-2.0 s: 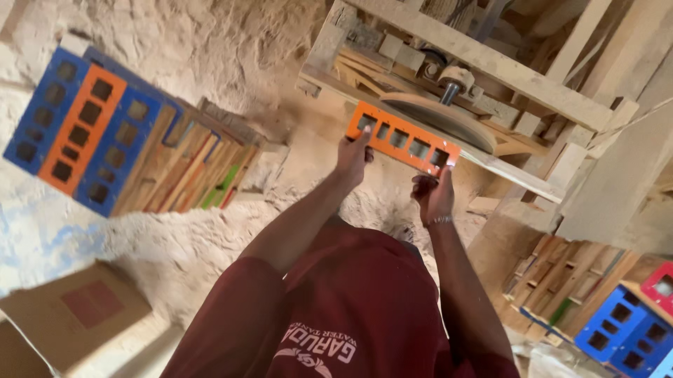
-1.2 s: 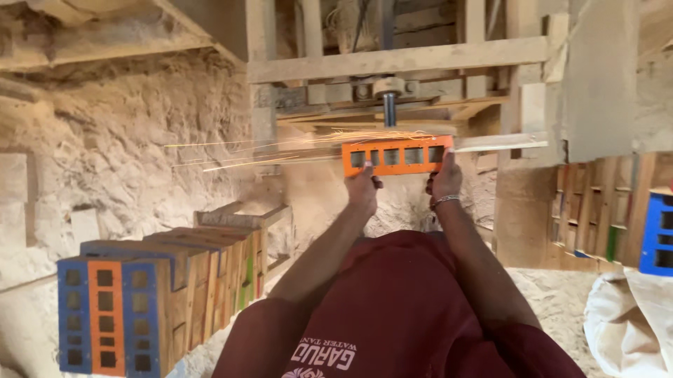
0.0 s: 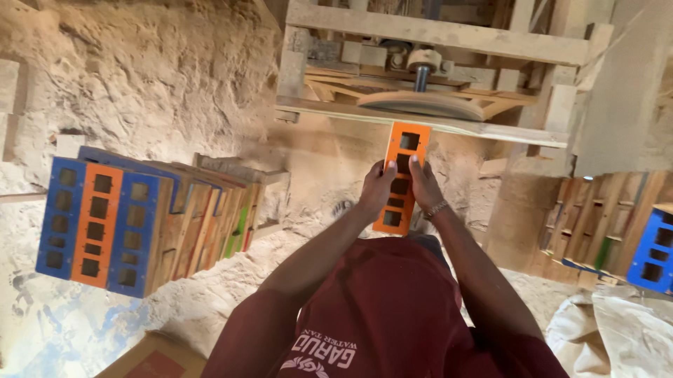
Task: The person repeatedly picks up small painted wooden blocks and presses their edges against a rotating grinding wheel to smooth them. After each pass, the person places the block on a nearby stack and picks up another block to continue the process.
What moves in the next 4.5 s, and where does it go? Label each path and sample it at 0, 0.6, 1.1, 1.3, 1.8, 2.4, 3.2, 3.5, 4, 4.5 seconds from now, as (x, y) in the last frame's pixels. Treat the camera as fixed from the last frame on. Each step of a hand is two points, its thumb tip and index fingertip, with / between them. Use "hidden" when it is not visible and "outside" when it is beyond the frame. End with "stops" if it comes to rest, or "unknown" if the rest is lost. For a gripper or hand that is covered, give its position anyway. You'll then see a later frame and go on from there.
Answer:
orange wooden block with square cutouts: (402, 178) (417, 175) (453, 186) (413, 190) (361, 131) (429, 142) (462, 208) (420, 186) (423, 174) (450, 177)
left hand: (392, 162)/(397, 162) (413, 149)/(412, 160) (447, 168)/(441, 167) (392, 177)/(396, 170) (339, 129)/(340, 127) (407, 142)/(399, 144) (453, 206)/(449, 187) (415, 162)/(417, 167) (416, 152)/(415, 163) (444, 159)/(443, 175)
right hand: (416, 153)/(405, 158) (436, 142)/(420, 162) (466, 161)/(453, 166) (428, 180)/(440, 164) (410, 132)/(393, 146) (494, 141)/(473, 149) (473, 196)/(490, 179) (439, 156)/(419, 164) (440, 145)/(427, 165) (467, 155)/(449, 170)

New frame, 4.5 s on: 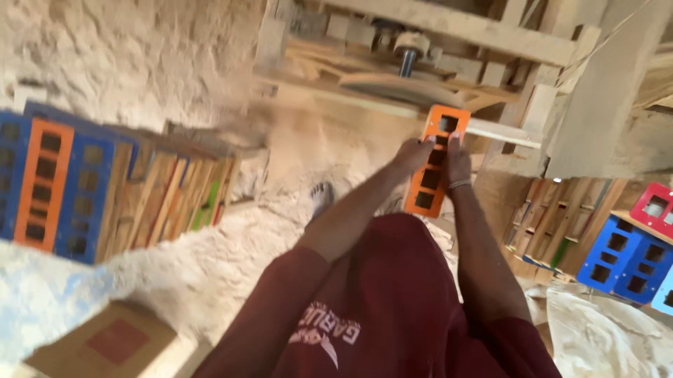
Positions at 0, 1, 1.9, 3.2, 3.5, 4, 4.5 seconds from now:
orange wooden block with square cutouts: (436, 161) (387, 161) (393, 183) (360, 121) (365, 167) (404, 172) (422, 142)
left hand: (432, 141)/(430, 157) (380, 125)/(388, 133) (388, 156)/(381, 127) (322, 115)/(318, 121) (320, 150)/(324, 133) (359, 159)/(362, 152) (389, 120)/(399, 125)
right hand: (456, 138)/(436, 153) (415, 190)/(392, 189) (409, 189)/(432, 169) (405, 117)/(399, 127) (402, 181)/(413, 156) (444, 179)/(448, 180) (461, 143)/(451, 149)

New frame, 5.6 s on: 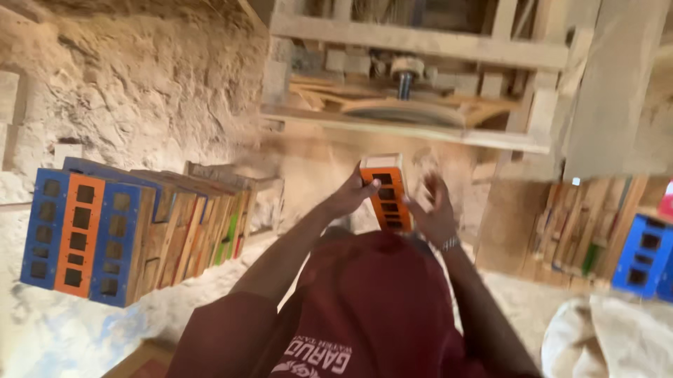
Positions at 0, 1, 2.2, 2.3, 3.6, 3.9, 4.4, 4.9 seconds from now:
orange wooden block with square cutouts: (387, 195) (357, 152) (390, 170) (418, 180) outside outside outside outside
left hand: (380, 168)/(379, 141) (326, 167)/(335, 174) (346, 190)/(346, 167) (364, 198)/(370, 174) (616, 214)/(645, 193) (608, 214)/(630, 201) (598, 220)/(615, 187) (244, 245)/(222, 236)
right hand: (407, 195)/(433, 170) (390, 125)/(381, 137) (439, 162)/(426, 153) (459, 177)/(453, 165) (575, 245)/(648, 241) (593, 245)/(653, 241) (599, 211)/(657, 205) (419, 232)/(419, 210)

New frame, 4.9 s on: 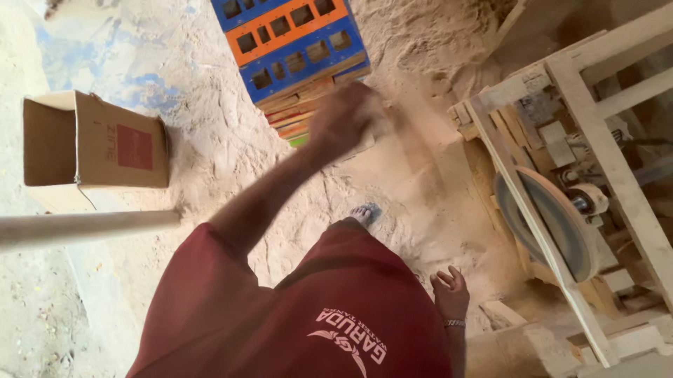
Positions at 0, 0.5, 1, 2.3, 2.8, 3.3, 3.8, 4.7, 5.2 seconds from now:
blue wooden block with square cutouts: (303, 60) (290, 26) (309, 52) (477, 167) (517, 236) (563, 322) (462, 265) (482, 263) (463, 297)
left hand: (371, 120)/(372, 97) (309, 46)/(307, 25) (324, 49)/(311, 46) (454, 152)/(451, 156) (485, 209)/(483, 210) (516, 285)/(513, 287) (462, 261)/(470, 257) (494, 248)/(483, 255) (467, 276)/(477, 268)
right hand: (434, 276)/(450, 265) (419, 235)/(430, 230) (422, 244)/(434, 236) (496, 217)/(473, 212) (549, 282)/(514, 277) (595, 377)/(560, 358) (494, 273)/(493, 284) (509, 269)/(481, 264) (489, 280)/(484, 287)

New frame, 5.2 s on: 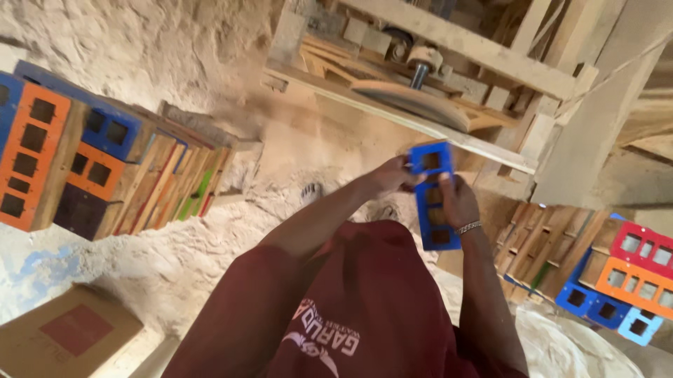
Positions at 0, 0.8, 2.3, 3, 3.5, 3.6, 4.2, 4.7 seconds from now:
blue wooden block with square cutouts: (436, 196) (371, 101) (447, 187) (425, 159) (463, 170) (465, 173) (432, 155) (412, 159)
left hand: (425, 174)/(426, 158) (345, 108)/(345, 102) (450, 169)/(452, 163) (431, 131)/(435, 141) (465, 145)/(459, 152) (468, 145)/(460, 153) (403, 135)/(406, 130) (395, 128)/(402, 134)
right hand: (441, 163)/(443, 168) (420, 117)/(399, 132) (473, 163)/(461, 160) (446, 136)/(428, 154) (490, 146)/(463, 163) (495, 148)/(468, 163) (485, 156)/(470, 155) (451, 186)/(419, 185)

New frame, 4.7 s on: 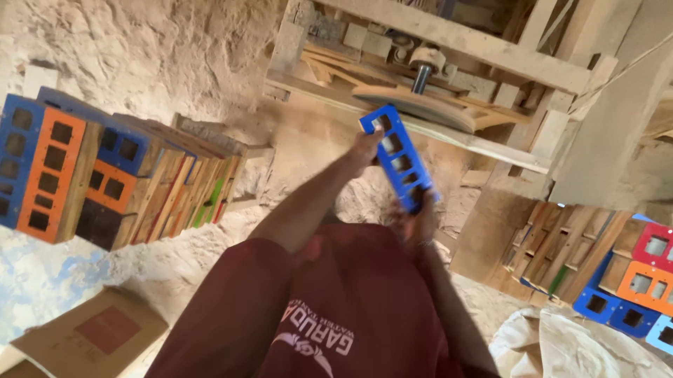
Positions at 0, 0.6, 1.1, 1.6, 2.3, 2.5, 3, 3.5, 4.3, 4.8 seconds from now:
blue wooden block with square cutouts: (400, 159) (397, 165) (390, 178) (381, 152) (372, 121) (374, 126) (415, 145) (387, 146) (382, 164) (374, 157)
left hand: (383, 126)/(391, 133) (388, 123)/(396, 121) (385, 175)/(386, 147) (342, 173)/(345, 173) (339, 116)/(336, 110) (331, 119)/(328, 115) (387, 127)/(388, 125) (384, 118)/(388, 123) (382, 132)/(387, 108) (334, 166)/(345, 168)
right hand: (438, 187)/(406, 186) (431, 192)/(404, 185) (404, 179)/(411, 158) (420, 126)/(407, 133) (423, 117)/(412, 124) (416, 141)/(415, 142) (451, 151)/(445, 153) (413, 177)/(396, 177) (403, 168)/(417, 161) (415, 133)/(404, 133)

